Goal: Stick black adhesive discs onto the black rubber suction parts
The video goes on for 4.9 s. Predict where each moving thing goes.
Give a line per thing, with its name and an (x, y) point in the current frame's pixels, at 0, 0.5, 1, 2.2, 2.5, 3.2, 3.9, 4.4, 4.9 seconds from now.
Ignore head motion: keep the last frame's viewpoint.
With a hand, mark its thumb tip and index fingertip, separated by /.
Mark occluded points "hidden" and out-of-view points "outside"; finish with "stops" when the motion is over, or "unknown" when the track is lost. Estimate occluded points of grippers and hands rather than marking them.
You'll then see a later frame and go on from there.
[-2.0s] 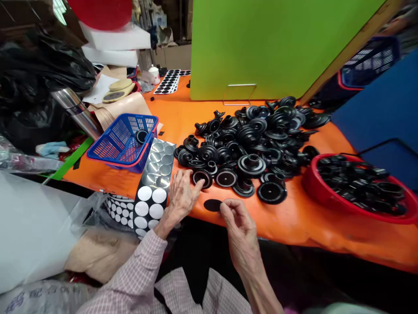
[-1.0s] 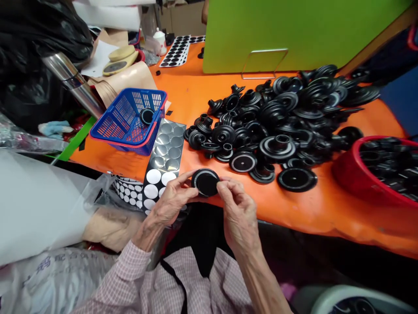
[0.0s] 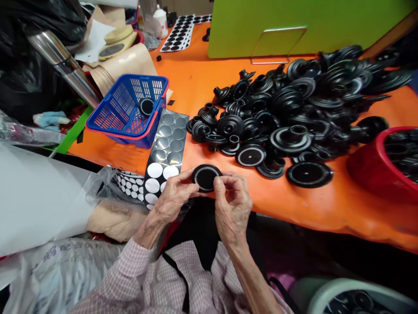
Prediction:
black rubber suction part: (206, 177) (203, 179) (187, 160) (141, 115) stops
black rubber suction part: hidden hidden hidden hidden hidden (201, 152) (205, 175) (207, 175) (205, 177)
black adhesive disc: (206, 178) (203, 180) (187, 160) (141, 115) stops
black adhesive disc: hidden hidden hidden (174, 150) (176, 159) (234, 176) (213, 174) (208, 175) (205, 177)
left hand: (207, 186)/(211, 170) (203, 179)/(200, 170) (174, 149)/(175, 143) (156, 161)/(154, 160) (176, 158)/(173, 161) (211, 146)/(203, 140) (206, 179)/(205, 163) (205, 181)/(206, 163) (204, 174)/(202, 166)
right hand: (219, 178)/(217, 183) (215, 180)/(213, 183) (181, 151)/(187, 161) (179, 153)/(174, 160) (181, 174)/(179, 163) (244, 179)/(236, 172) (228, 171)/(222, 178) (221, 172)/(217, 179) (216, 175)/(215, 180)

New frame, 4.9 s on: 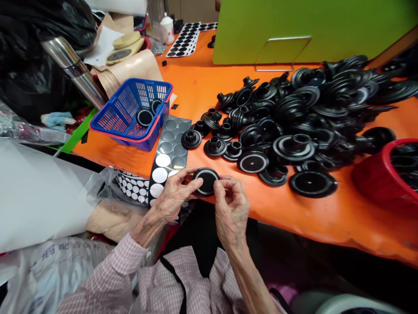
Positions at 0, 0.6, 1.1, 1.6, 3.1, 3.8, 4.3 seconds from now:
black rubber suction part: (206, 181) (198, 181) (142, 113) stops
black rubber suction part: (191, 139) (191, 139) (191, 139) (191, 139) (197, 160) (198, 174) (198, 174)
black adhesive disc: (206, 182) (194, 179) hidden hidden hidden hidden hidden
black adhesive disc: hidden hidden hidden hidden (210, 175) (199, 174) (198, 175)
long black and white sticker strip: (167, 162) (167, 162) (165, 172) (168, 172) (169, 169) stops
left hand: (205, 179)/(203, 171) (193, 176)/(190, 168) (156, 165)/(148, 160) (171, 166)/(174, 160) (191, 146)/(197, 152) (194, 170)/(202, 163) (195, 170)/(201, 165)
right hand: (218, 181)/(216, 186) (201, 178)/(205, 180) (170, 153)/(170, 150) (176, 167)/(179, 163) (229, 171)/(221, 177) (212, 173)/(208, 178) (210, 174)/(206, 180)

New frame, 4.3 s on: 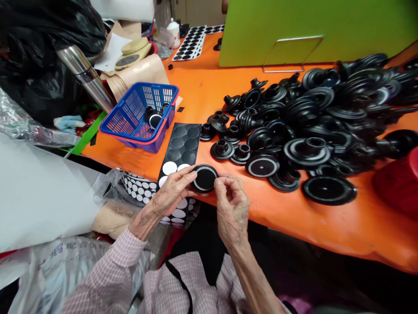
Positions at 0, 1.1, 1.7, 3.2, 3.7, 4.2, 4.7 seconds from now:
black rubber suction part: (204, 178) (148, 110) (135, 131) stops
black rubber suction part: (222, 149) (222, 149) (222, 149) (220, 153) (208, 173) (208, 178) (207, 179)
black adhesive disc: (204, 178) (148, 110) (135, 130) stops
black adhesive disc: hidden hidden hidden (242, 183) (226, 183) (209, 179) (207, 180)
left hand: (202, 174)/(208, 168) (125, 106)/(129, 103) (171, 162)/(172, 163) (226, 144)/(223, 140) (210, 177)/(210, 161) (207, 186)/(211, 167) (205, 179)/(209, 169)
right hand: (218, 178)/(214, 185) (156, 101)/(160, 109) (174, 162)/(174, 154) (253, 187)/(246, 184) (241, 179)/(237, 185) (224, 177)/(218, 184) (221, 178)/(218, 183)

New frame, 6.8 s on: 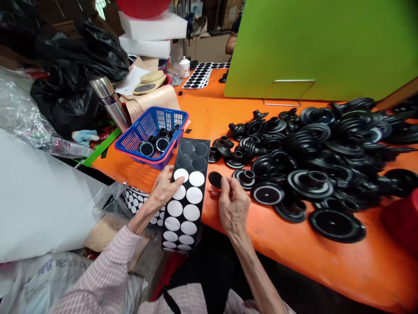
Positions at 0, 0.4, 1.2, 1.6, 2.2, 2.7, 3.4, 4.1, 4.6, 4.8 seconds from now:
black rubber suction part: (244, 179) (244, 179) (222, 187) (214, 201) (214, 204) (213, 204) (205, 201) hidden hidden hidden
black adhesive disc: (216, 180) (228, 197) (246, 213) (224, 206) (216, 205) (214, 205) (205, 202) hidden hidden hidden
long black and white sticker strip: (186, 192) (184, 188) (184, 188) (184, 188) (184, 188) (184, 188) (184, 188) (184, 201) (188, 203) (189, 204)
left hand: (189, 178)/(180, 169) (227, 195)/(223, 193) (225, 179)/(225, 185) (219, 209)/(223, 191) (216, 214)/(221, 194) (214, 205)/(217, 194) (206, 201)/(206, 191) (186, 177)/(180, 171) (187, 172)/(186, 174) (188, 172)/(186, 175)

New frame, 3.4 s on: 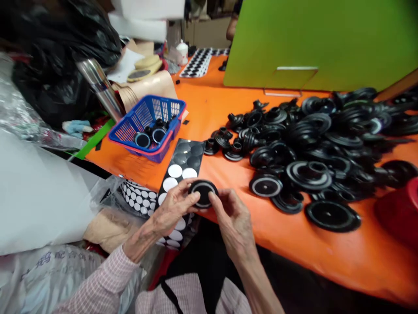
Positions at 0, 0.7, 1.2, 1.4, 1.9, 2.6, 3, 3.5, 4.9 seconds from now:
black rubber suction part: (266, 185) (266, 185) (266, 185) (266, 185) (266, 185) (267, 186) (235, 199) (220, 197) (219, 205)
black adhesive disc: hidden hidden hidden hidden (202, 179) (291, 220) (274, 214) (239, 198) (237, 210)
long black and white sticker strip: (179, 181) (182, 194) (186, 196) (187, 196) (180, 195) (182, 189) stops
left hand: (204, 193)/(204, 184) (184, 170)/(178, 164) (185, 164)/(184, 166) (186, 164)/(184, 167) (194, 174)/(190, 181) (268, 182)/(264, 177) (243, 200)/(236, 191) (223, 200)/(223, 187) (224, 210)/(221, 194)
right hand: (211, 194)/(217, 197) (193, 177)/(190, 170) (185, 163)/(187, 156) (186, 164)/(186, 165) (211, 189)/(201, 184) (311, 223)/(302, 226) (289, 222)/(285, 224) (253, 210)/(258, 205) (242, 214)/(241, 210)

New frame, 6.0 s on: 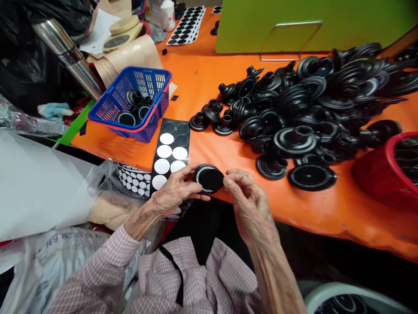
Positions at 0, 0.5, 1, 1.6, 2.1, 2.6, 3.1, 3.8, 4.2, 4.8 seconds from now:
black rubber suction part: (207, 178) (208, 179) (206, 179) (196, 172) hidden hidden hidden hidden hidden hidden
black rubber suction part: hidden hidden hidden hidden hidden hidden hidden hidden (230, 117) (202, 165)
black adhesive disc: (212, 180) (209, 179) (206, 179) (195, 172) hidden hidden hidden hidden hidden hidden
black adhesive disc: hidden hidden hidden hidden hidden hidden (191, 115) (231, 150) (231, 169) (221, 171)
long black and white sticker strip: (170, 163) (170, 163) (170, 163) (170, 163) (166, 172) (173, 174) (174, 171) (172, 174) stops
left hand: (207, 187)/(209, 167) (206, 188)/(210, 168) (206, 180)/(208, 169) (194, 168)/(196, 156) (161, 140)/(156, 135) (172, 127)/(169, 131) (171, 127)/(169, 128) (210, 124)/(207, 119) (224, 111)/(221, 118) (203, 167)/(207, 155)
right hand: (225, 178)/(225, 184) (221, 178)/(219, 184) (218, 178)/(217, 184) (203, 167)/(204, 172) (171, 126)/(169, 126) (175, 132)/(172, 123) (197, 116)/(191, 126) (239, 150)/(235, 159) (241, 170)/(236, 171) (233, 171)/(233, 178)

